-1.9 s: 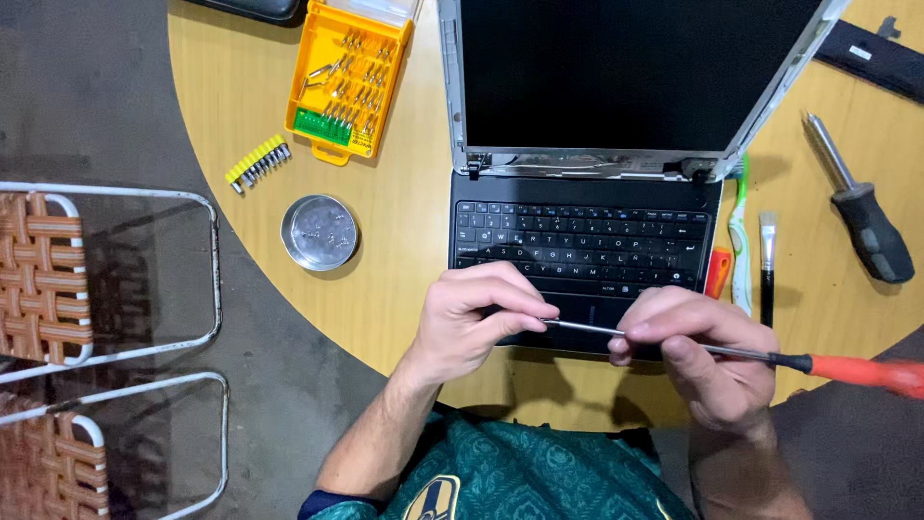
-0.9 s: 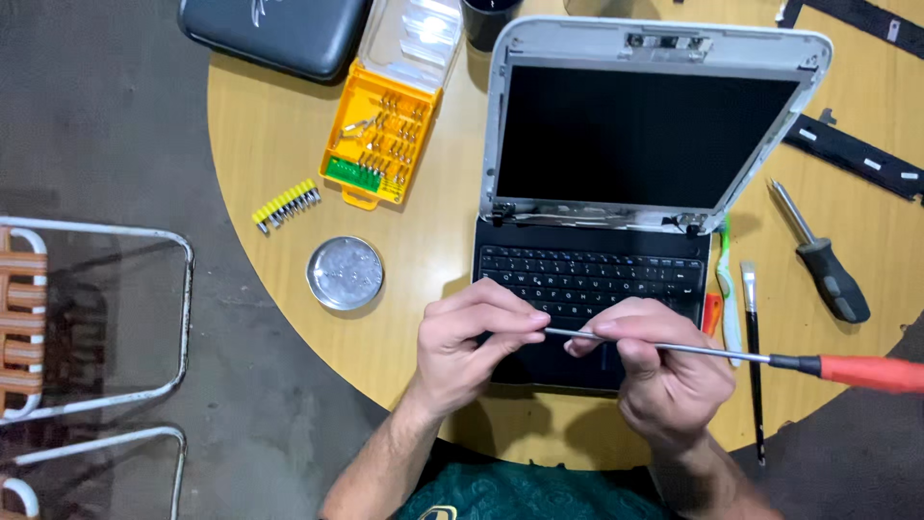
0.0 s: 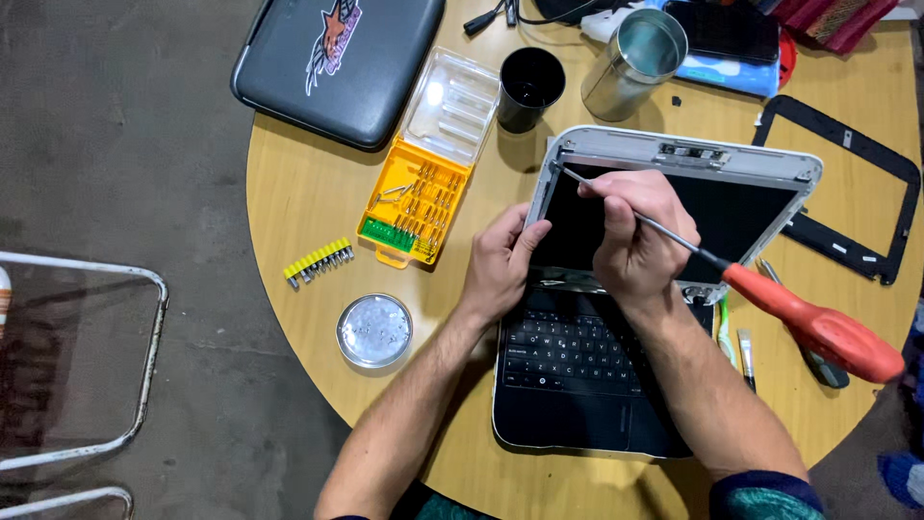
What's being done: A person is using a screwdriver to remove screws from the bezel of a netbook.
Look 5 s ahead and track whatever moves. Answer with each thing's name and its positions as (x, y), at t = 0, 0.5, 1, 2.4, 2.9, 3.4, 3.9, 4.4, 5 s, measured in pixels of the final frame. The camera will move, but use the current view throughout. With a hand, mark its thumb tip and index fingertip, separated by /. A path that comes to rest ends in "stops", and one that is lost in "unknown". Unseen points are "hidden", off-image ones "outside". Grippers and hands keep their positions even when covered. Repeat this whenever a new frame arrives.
long red-handled screwdriver: (713, 261) (721, 266) (736, 276) (806, 304) (758, 269) (710, 242) (680, 250) (635, 260) (615, 265)
tiny screw: (557, 166) (556, 163) (572, 170) (608, 172) (581, 170) (556, 162) (555, 164) (551, 160) (573, 142)
left hand: (546, 224)/(551, 217) (544, 220)/(547, 223) (543, 217)/(545, 226) (576, 153)/(574, 156) (568, 158)/(569, 167) (570, 161)/(572, 161) (570, 167)/(571, 163) (545, 194)/(540, 110) (617, 197)/(627, 219)
right hand: (610, 199)/(592, 184) (624, 204)/(601, 188) (632, 208)/(609, 193) (691, 230)/(656, 208) (645, 211)/(619, 193) (609, 188)/(588, 176) (585, 189)/(579, 178) (558, 182)/(571, 186) (585, 170)/(581, 182)

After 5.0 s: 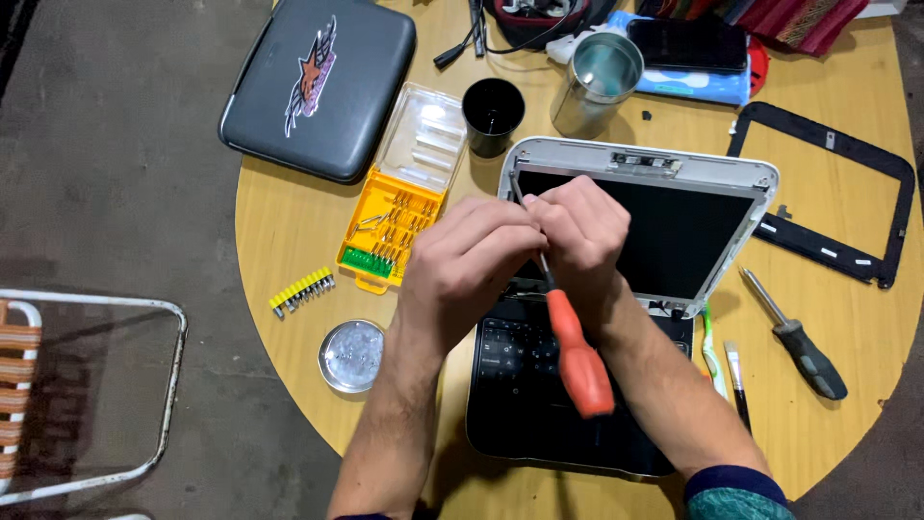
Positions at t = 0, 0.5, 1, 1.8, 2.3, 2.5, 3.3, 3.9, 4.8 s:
long red-handled screwdriver: (553, 289) (501, 293) (497, 281) (493, 274) (523, 273) (538, 282) (729, 436) (698, 450) (765, 496)
open netbook: (585, 300) (585, 300) (585, 300) (585, 300) (593, 294) (595, 295) (595, 314) (580, 317) (580, 328)
left hand: (542, 225)/(552, 247) (536, 240)/(534, 240) (527, 243)/(552, 231) (532, 224)/(493, 163) (515, 229)/(521, 212) (522, 223)/(531, 219) (516, 288)/(507, 295) (515, 286)/(509, 287) (461, 317)/(458, 287)
right hand: (523, 199)/(524, 209) (516, 199)/(510, 200) (524, 209)/(504, 197) (507, 202)/(505, 200) (516, 194)/(527, 208) (510, 197)/(528, 216) (636, 343)/(614, 352) (621, 367)/(621, 353) (704, 392)/(692, 365)

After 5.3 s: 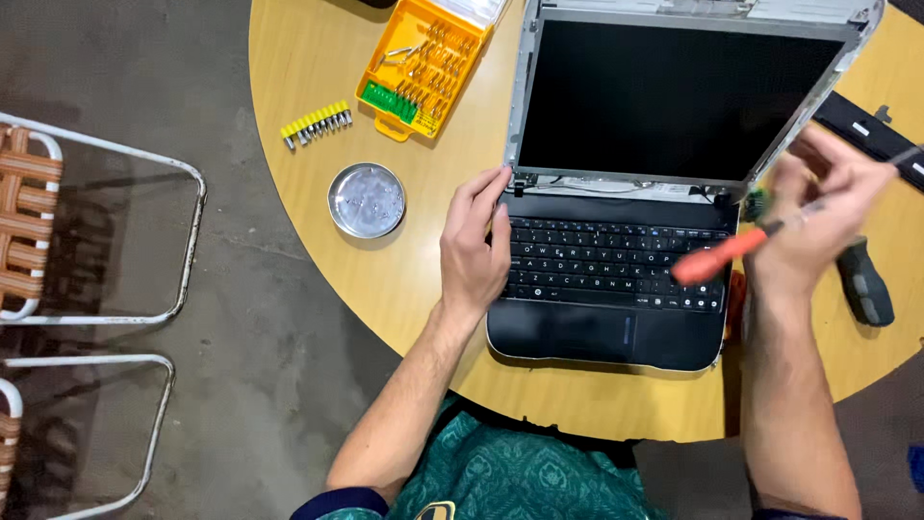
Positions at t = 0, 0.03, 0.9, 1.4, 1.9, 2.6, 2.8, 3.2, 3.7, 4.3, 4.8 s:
long red-handled screwdriver: (772, 228) (763, 220) (748, 218) (749, 219) (748, 218) (823, 256) (789, 384) (485, 207) (456, 142) (463, 126) (825, 258)
left hand: (496, 206)/(505, 170) (497, 206)/(507, 170) (520, 176)/(520, 168) (529, 170)/(494, 141) (527, 166)/(527, 171) (528, 163)/(526, 167) (530, 162)/(528, 144) (518, 172)/(507, 149) (479, 249)/(476, 220) (416, 284)/(430, 281) (482, 260)/(490, 256)
right hand: (801, 148)/(823, 182) (774, 149)/(815, 177) (715, 153)/(793, 170) (716, 153)/(794, 173) (712, 154)/(791, 171) (869, 180)/(831, 172) (815, 303)/(806, 210) (379, 203)/(379, 188) (377, 147)/(364, 158) (399, 145)/(396, 181) (750, 274)/(726, 245)

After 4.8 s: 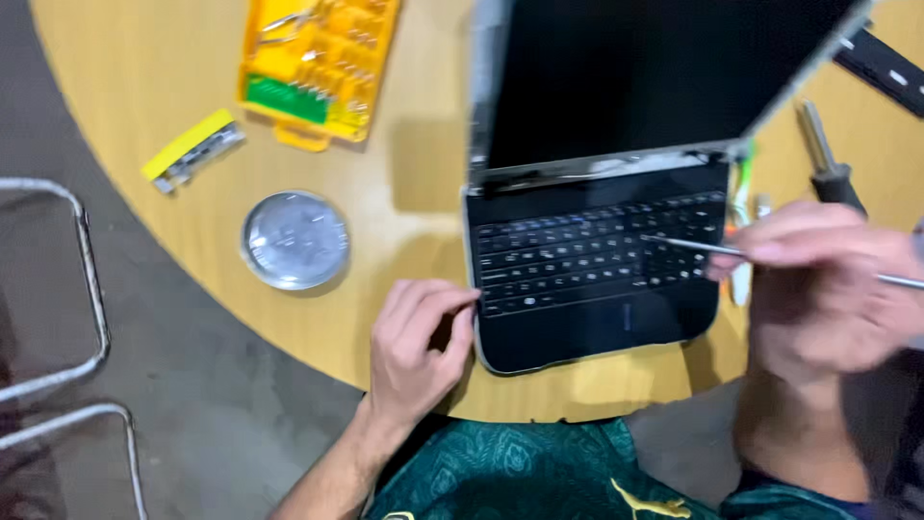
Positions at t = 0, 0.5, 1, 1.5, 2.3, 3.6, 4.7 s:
long red-handled screwdriver: (902, 282) (838, 254) (854, 257) outside outside outside outside
tiny screw: (647, 238) (615, 229) hidden hidden (694, 290) (750, 319) hidden
left hand: (465, 302)/(474, 296) (600, 230)/(591, 213) (600, 227)/(588, 223) (619, 235)/(613, 220) (692, 277)/(696, 285) (766, 322)/(755, 318) (786, 291)/(802, 222)
right hand: (811, 308)/(759, 253) (737, 227)/(679, 234) (758, 232)/(695, 245) (835, 226)/(768, 224) (921, 342)/(849, 322) (905, 337)/(819, 315) outside

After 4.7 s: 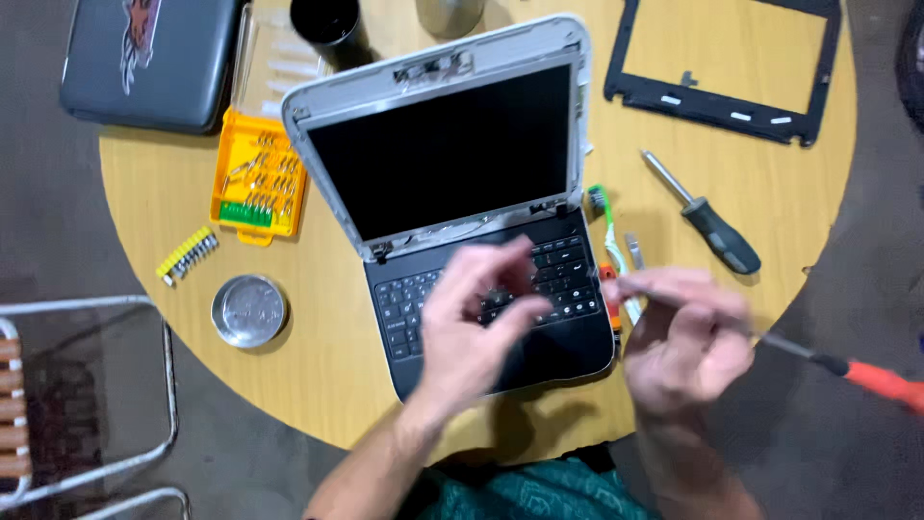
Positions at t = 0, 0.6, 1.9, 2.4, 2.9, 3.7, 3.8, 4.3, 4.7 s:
long red-handled screwdriver: (829, 363) (908, 167) (755, 164) (723, 177) (703, 183) (867, 172) (875, 179) (882, 191) (867, 190)
open netbook: (474, 231) (474, 234) (475, 231) (477, 228) (476, 226) (483, 210) stops
tiny screw: hidden (640, 79) (586, 51) (584, 51) (581, 48) (608, 92) (606, 105) (614, 117) (607, 117)
left hand: (548, 300)/(528, 244) (577, 112)/(533, 43) (576, 101)/(531, 37) (574, 99)/(533, 35) (575, 100)/(535, 38) (601, 104)/(599, 47) (620, 118)/(610, 80) (609, 115)/(606, 108) (602, 114)/(598, 107)
right hand: (702, 298)/(668, 291) (750, 106)/(713, 102) (646, 88)/(631, 79) (631, 96)/(623, 82) (612, 91)/(611, 87) (715, 113)/(686, 116) (723, 125)/(690, 128) (726, 138)/(687, 142) (709, 134)/(674, 141)

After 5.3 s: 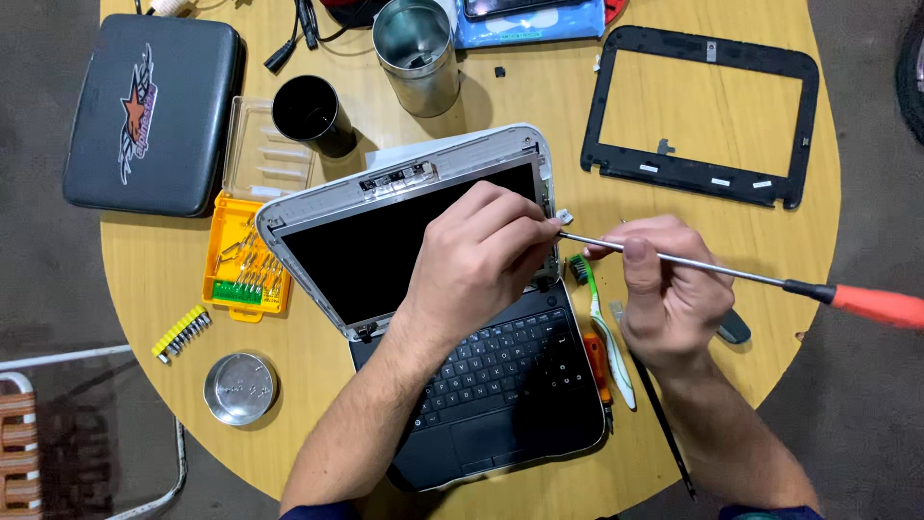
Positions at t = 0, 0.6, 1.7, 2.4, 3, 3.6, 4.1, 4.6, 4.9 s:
long red-handled screwdriver: (808, 290) (820, 294) (777, 235) (731, 253) (689, 282) (693, 289) (809, 268) stops
tiny screw: (559, 234) (565, 242) (558, 166) (544, 160) (543, 160) (542, 160) (558, 198) (553, 213) (553, 214)
left hand: (555, 224)/(548, 234) (546, 228)/(559, 242) (521, 204)/(495, 130) (524, 204)/(493, 131) (525, 205)/(495, 132) (524, 203)/(495, 133) (568, 215)/(554, 183) (555, 220)/(547, 206) (545, 219)/(545, 209)
right hand: (636, 238)/(615, 244) (640, 241)/(619, 255) (629, 179)/(617, 183) (603, 184)/(597, 183) (585, 192)/(584, 193) (587, 194)/(588, 202) (652, 207)/(631, 222) (654, 219)/(627, 231) (652, 220)/(625, 232)

